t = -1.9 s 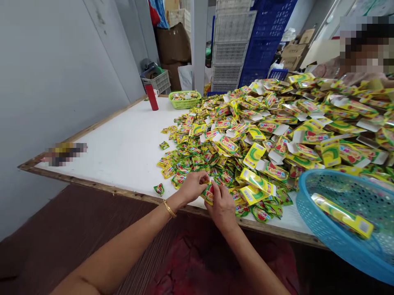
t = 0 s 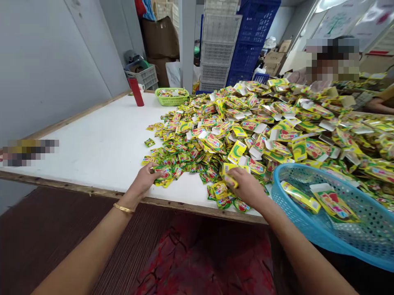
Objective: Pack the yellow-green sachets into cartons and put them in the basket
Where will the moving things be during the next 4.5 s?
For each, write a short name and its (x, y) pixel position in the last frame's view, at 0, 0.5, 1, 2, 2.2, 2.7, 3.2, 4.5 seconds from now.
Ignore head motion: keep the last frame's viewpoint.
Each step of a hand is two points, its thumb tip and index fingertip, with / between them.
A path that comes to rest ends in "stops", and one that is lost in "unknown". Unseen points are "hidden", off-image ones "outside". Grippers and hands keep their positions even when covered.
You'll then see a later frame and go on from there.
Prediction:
yellow-green carton: (230, 175) (212, 190) (206, 192) (194, 189) (193, 189) (196, 186) (198, 186) (199, 189)
handful of yellow-green sachets: (155, 170) (188, 187) (186, 184) (183, 177) (178, 174) (187, 175) (194, 175) (196, 177)
left hand: (168, 170)/(161, 167) (193, 187)/(191, 179) (193, 187)/(192, 179) (186, 181)/(187, 174) (185, 175)/(183, 170) (192, 176)/(190, 171) (196, 179)/(198, 175) (195, 181)/(199, 179)
right hand: (230, 181)/(224, 175) (219, 183)/(224, 180) (205, 197)/(219, 176) (195, 197)/(196, 180) (194, 194)/(194, 175) (194, 188)/(200, 170) stops

